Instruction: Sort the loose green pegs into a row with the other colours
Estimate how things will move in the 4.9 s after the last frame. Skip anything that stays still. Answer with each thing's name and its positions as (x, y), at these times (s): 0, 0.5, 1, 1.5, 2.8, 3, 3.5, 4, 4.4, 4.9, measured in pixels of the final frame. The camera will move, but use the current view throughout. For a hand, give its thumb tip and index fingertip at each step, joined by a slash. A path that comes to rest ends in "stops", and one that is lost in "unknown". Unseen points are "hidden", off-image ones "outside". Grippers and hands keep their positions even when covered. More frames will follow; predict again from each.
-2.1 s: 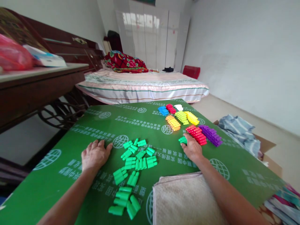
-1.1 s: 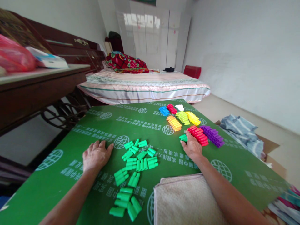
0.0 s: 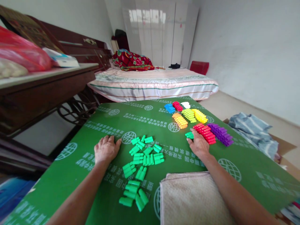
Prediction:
green peg block: (189, 135) (190, 135) (190, 137) (179, 152) (191, 144) (192, 143) (192, 140) (190, 136) (188, 135) (188, 133)
right hand: (189, 138)/(192, 129) (189, 138)/(192, 130) (190, 140)/(192, 130) (180, 156)/(179, 150) (193, 147)/(191, 145) (193, 147)/(190, 142) (193, 144)/(191, 140) (195, 140)/(188, 132) (189, 138)/(188, 133) (188, 136)/(189, 127)

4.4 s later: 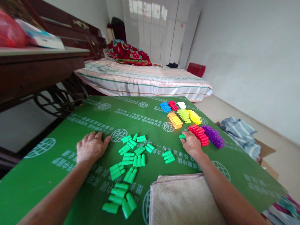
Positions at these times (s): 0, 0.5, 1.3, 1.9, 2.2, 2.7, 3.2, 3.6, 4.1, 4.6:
small green peg block: (135, 137) (135, 137) (135, 137) (135, 137) (135, 137) (135, 137) (132, 142) (182, 142) (186, 138) (185, 137)
right hand: (182, 139)/(182, 134) (182, 137)/(184, 128) (182, 137)/(184, 128) (155, 153)/(149, 150) (144, 155)/(141, 154) (140, 148)/(137, 147) (134, 144)/(132, 145) (181, 144)/(181, 134) (185, 141)/(188, 131) (184, 141)/(184, 132)

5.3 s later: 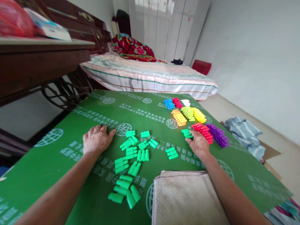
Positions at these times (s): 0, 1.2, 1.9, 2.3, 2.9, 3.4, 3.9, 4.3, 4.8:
green two-peg block: (153, 143) (154, 145) (191, 140) stops
green two-peg block: (135, 168) (135, 168) (135, 168) (135, 168) (134, 170) (134, 172) (182, 149) (194, 145) (194, 144)
right hand: (188, 138)/(189, 132) (157, 148)/(151, 147) (189, 142)/(192, 133) (189, 141)/(194, 133) (136, 174)/(139, 171) (135, 179)/(137, 175) (183, 154)/(182, 154) (195, 149)/(196, 150) (194, 148)/(196, 148)

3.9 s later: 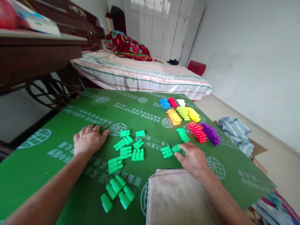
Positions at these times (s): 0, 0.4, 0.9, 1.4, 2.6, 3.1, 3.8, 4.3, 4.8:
green three-peg block: (166, 151) (166, 151) (166, 151) (166, 151) (194, 153) stops
green two-peg block: (177, 148) (189, 145) (189, 143) (190, 146) stops
right hand: (177, 153)/(177, 153) (189, 148)/(190, 149) (188, 147)/(191, 147) (174, 156)/(173, 151) (196, 157)/(199, 158) (192, 153)/(198, 155) (186, 156)/(188, 153) (141, 166)/(141, 162) (141, 166)/(142, 163)

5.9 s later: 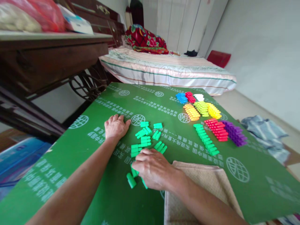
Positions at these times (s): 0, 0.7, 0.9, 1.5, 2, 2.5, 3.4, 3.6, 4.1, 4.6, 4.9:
green peg block cluster: (135, 171) (200, 124) stops
green two-peg block: (148, 179) (148, 179) (148, 179) (148, 179) (148, 179) (148, 179) (148, 181) (170, 157) (203, 130) stops
right hand: (139, 175)/(139, 175) (200, 125)/(201, 122) (199, 125)/(200, 123) (198, 125)/(200, 124) (199, 123)/(201, 126) (198, 123)/(199, 123) (149, 191)/(150, 187) (172, 162)/(170, 160) (203, 133)/(204, 126) stops

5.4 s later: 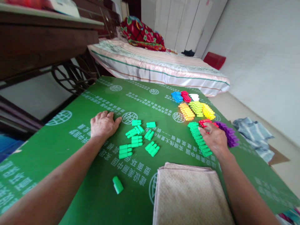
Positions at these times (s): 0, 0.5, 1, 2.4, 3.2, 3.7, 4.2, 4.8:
green two-peg block: (149, 134) (149, 134) (147, 137) (200, 137) stops
single green peg: (118, 184) (118, 184) (118, 184) (118, 184) (118, 184) (171, 162) (210, 146) (205, 143)
right hand: (201, 128)/(202, 126) (159, 151)/(157, 148) (148, 140)/(147, 138) (199, 138)/(201, 133) (152, 167)/(149, 167) (124, 198)/(119, 201) (204, 149)/(208, 138) (203, 143)/(208, 132)

